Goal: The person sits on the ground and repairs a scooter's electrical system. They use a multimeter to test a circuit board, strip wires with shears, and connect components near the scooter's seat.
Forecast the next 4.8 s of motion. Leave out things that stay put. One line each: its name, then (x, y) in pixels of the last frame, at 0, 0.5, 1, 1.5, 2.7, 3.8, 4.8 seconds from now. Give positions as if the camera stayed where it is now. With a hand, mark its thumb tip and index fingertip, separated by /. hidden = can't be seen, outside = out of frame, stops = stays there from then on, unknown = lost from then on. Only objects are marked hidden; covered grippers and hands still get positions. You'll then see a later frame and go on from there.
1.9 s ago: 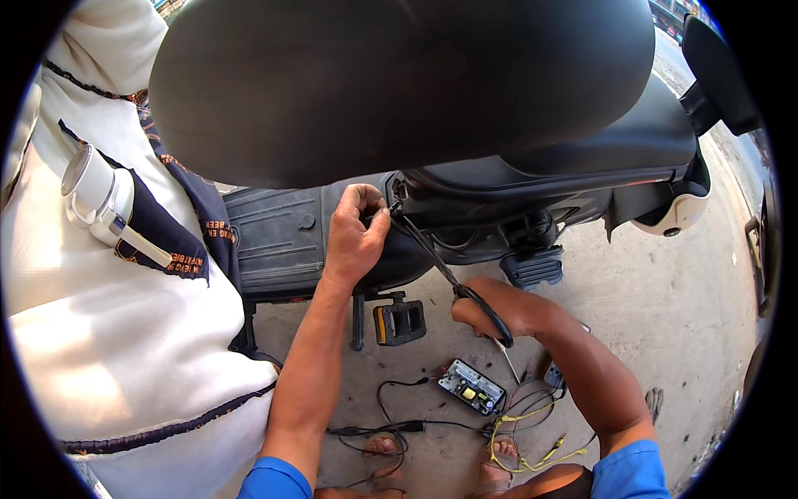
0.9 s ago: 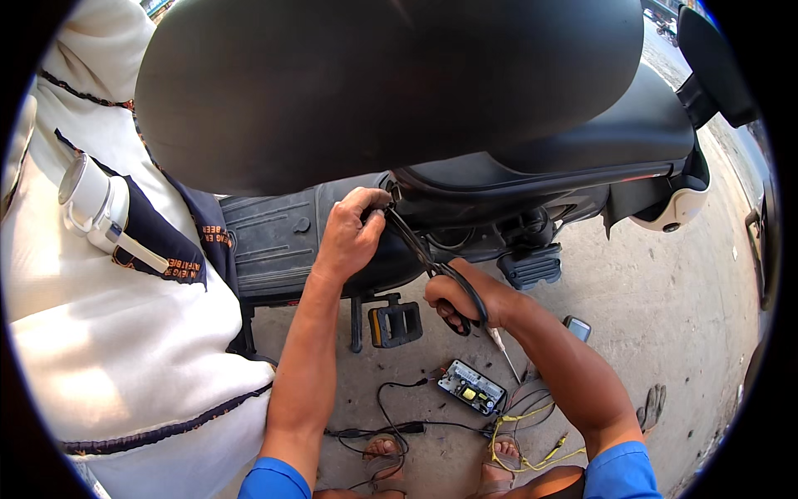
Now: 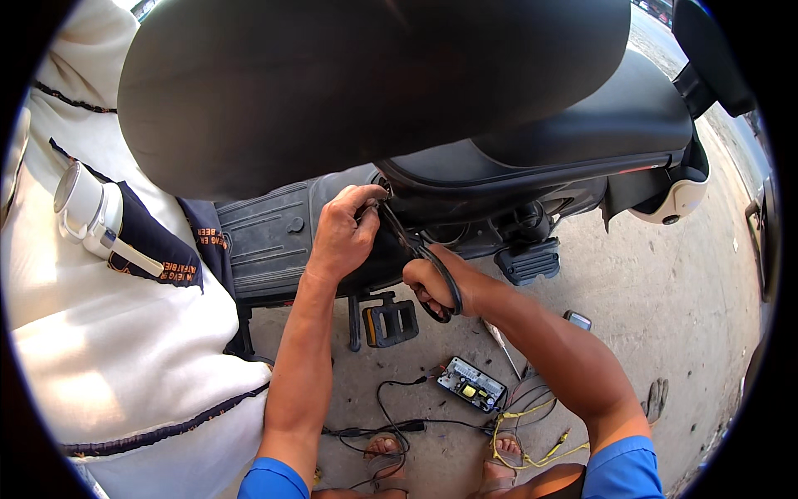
large black-handled shears: (418, 251) (418, 252) (416, 251) (415, 251) (542, 365) (623, 379) (614, 387)
small black socket connector: (363, 212) (361, 215) (364, 216) (364, 218) (315, 308) (341, 368) (328, 370)
left hand: (372, 211)/(383, 194) (372, 209)/(382, 196) (373, 210)/(387, 196) (372, 213)/(389, 197) (310, 287)/(311, 275) (342, 353)/(337, 345) (337, 354)/(325, 353)
right hand: (409, 275)/(426, 291) (414, 278)/(432, 295) (409, 274)/(424, 290) (409, 275)/(427, 287) (533, 371)/(548, 377) (612, 384)/(621, 391) (609, 314)/(611, 317)

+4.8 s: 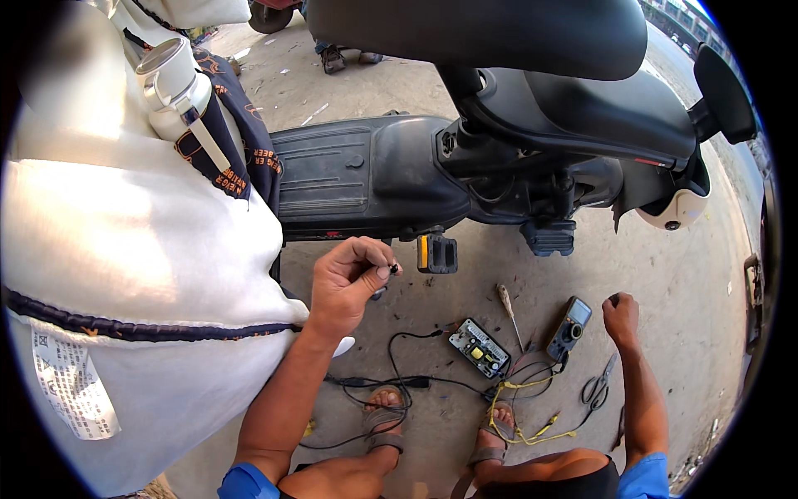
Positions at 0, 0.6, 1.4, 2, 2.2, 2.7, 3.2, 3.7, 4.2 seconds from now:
small black socket connector: (379, 286) (406, 312) (413, 318) hidden hidden hidden hidden hidden hidden
black sheathed scooter cable: hidden hidden (471, 197) (473, 185) (482, 175) (470, 175) (462, 178) (454, 182) (458, 189)
left hand: (391, 270)/(380, 267) (400, 310)/(402, 306) (404, 323)/(408, 320) (396, 324)/(400, 321) (396, 322)/(399, 320) (397, 322)/(399, 320) (398, 322)/(400, 319) (398, 323)/(400, 321) (391, 328)/(394, 325)
right hand: (607, 302)/(608, 306) (486, 199)/(487, 192) (489, 179)/(483, 177) (485, 182)/(486, 181) (483, 181)/(484, 179) (473, 187)/(474, 172) (460, 188)/(449, 155) (462, 188)/(459, 184) (465, 190)/(466, 186)

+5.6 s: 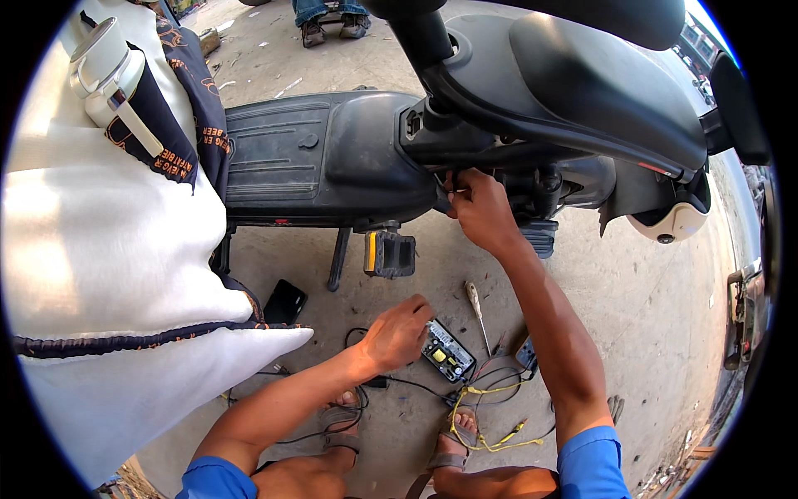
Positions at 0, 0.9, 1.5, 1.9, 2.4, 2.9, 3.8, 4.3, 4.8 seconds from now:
black sheathed scooter cable: (446, 190) (457, 196) (452, 195) (458, 208) (454, 206) (446, 204) (452, 208) (452, 207) (448, 202)
left hand: (421, 328)/(426, 315) (469, 268)/(467, 219) (465, 260)/(470, 243) (466, 283)/(471, 255) (452, 215)/(458, 221) (446, 209)/(455, 219) (455, 217)/(457, 230) (452, 217)/(455, 229) (454, 212)/(451, 224)
right hand: (459, 194)/(451, 185) (473, 198)/(463, 178) (461, 194)/(462, 177) (455, 194)/(453, 187) (453, 189)/(452, 186) (446, 190)/(451, 187) (462, 215)/(460, 215) (465, 217)/(458, 214) (463, 242)/(458, 225)

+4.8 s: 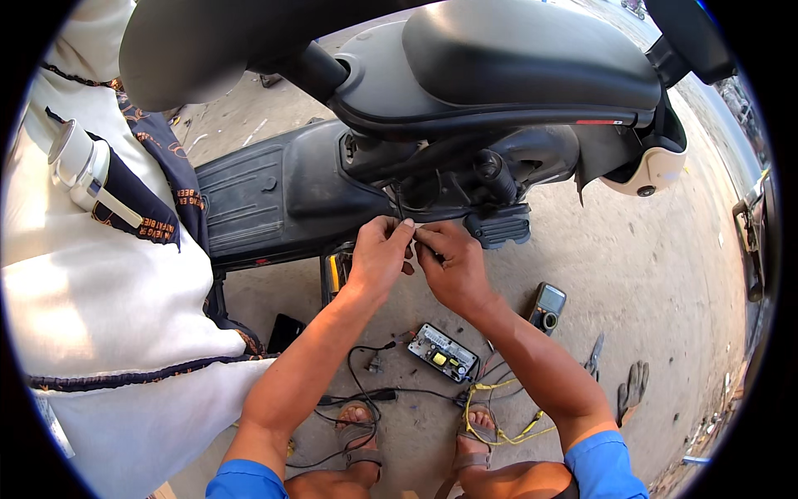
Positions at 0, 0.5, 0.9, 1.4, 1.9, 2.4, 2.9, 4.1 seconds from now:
large black-handled shears: (594, 361) (594, 361) (591, 365) (591, 365) (611, 347) (491, 297) (469, 280) (458, 280)
left hand: (411, 222)/(412, 233) (402, 222)/(403, 240) (401, 226)/(405, 237) (404, 235)/(408, 235) stops
right hand: (424, 248)/(416, 233) (514, 327)/(514, 328) (584, 385)/(595, 386) (580, 384)/(591, 380) (593, 357)/(596, 361) (472, 336)/(464, 339) (462, 310)/(446, 327) (440, 303)/(446, 324)

